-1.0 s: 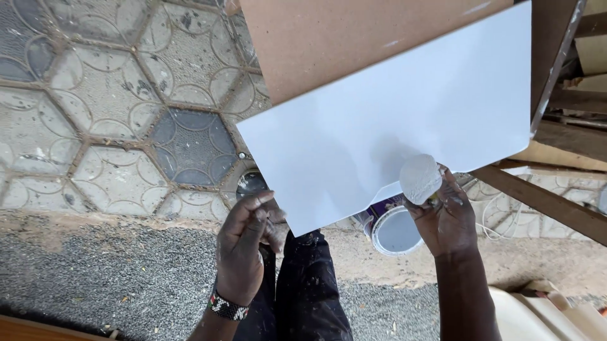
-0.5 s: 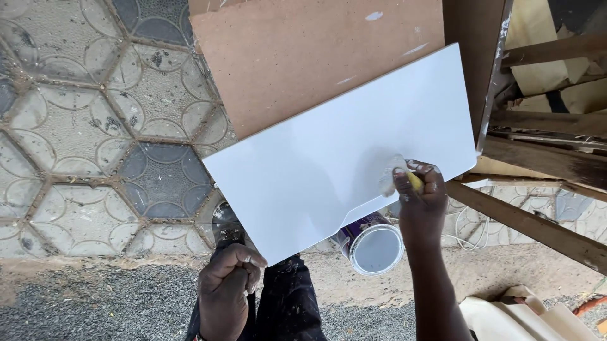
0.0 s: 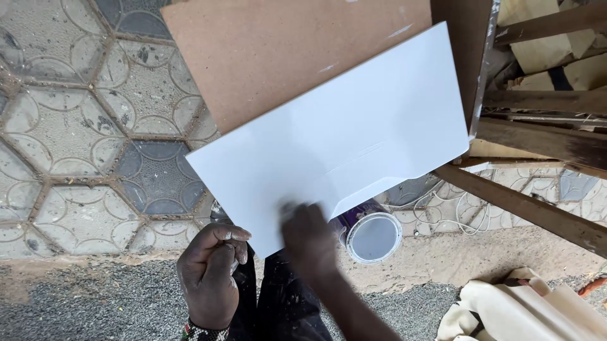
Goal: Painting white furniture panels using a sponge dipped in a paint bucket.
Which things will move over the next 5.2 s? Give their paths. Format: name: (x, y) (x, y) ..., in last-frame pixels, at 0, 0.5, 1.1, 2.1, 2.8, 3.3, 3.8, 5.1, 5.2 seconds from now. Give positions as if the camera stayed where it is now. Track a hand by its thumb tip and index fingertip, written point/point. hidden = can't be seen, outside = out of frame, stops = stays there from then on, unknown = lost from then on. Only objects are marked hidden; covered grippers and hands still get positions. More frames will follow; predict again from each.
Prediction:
yellow sponge coated in white paint: (290, 210) (487, 116) (324, 195) (462, 126) (361, 165) (260, 205) hidden (325, 213) (390, 209)
left hand: (231, 246)/(247, 240) (234, 242)/(250, 234) (217, 250)/(234, 242) (237, 240)/(256, 232) (237, 234)/(255, 226) (233, 233)/(249, 225) (256, 238)/(275, 233) (181, 265)/(198, 258) (189, 266)/(206, 260)
right hand: (301, 211)/(297, 202) (473, 113)/(485, 108) (334, 209)/(326, 193) (448, 121)/(450, 128) (363, 170)/(361, 166) (279, 203)/(273, 197) unknown

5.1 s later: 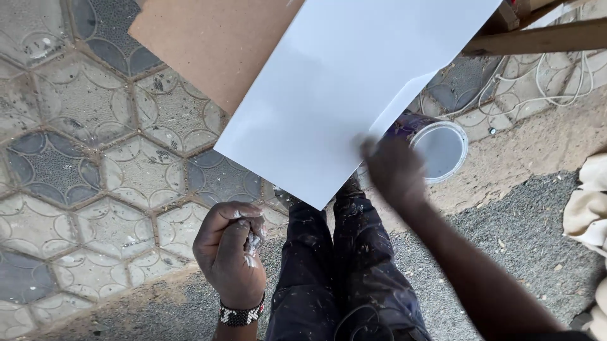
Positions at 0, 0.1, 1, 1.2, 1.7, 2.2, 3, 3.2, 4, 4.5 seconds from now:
yellow sponge coated in white paint: (368, 146) (431, 110) (408, 186) (416, 184) (433, 170) (417, 130) (435, 119) (443, 123) (431, 86) (436, 102)
white furniture panel: (356, 66) (356, 66) (356, 66) (356, 66) (356, 66) (360, 60) (359, 64) (367, 64) (332, 22) (368, 6)
left hand: (245, 228)/(256, 218) (252, 227)/(263, 218) (396, 208)/(407, 207) (420, 200)/(430, 197) (380, 148)/(380, 149) (285, 28)/(266, 35) outside/(255, 27) outside/(227, 0) outside outside
right hand: (381, 155)/(371, 159) (439, 89)/(438, 113) (410, 188)/(411, 180) (421, 186)/(419, 177) (446, 190)/(424, 158) (418, 129)/(400, 126) (439, 123)/(413, 119) (449, 125)/(416, 116) (436, 87)/(385, 73) (445, 106)/(382, 91)

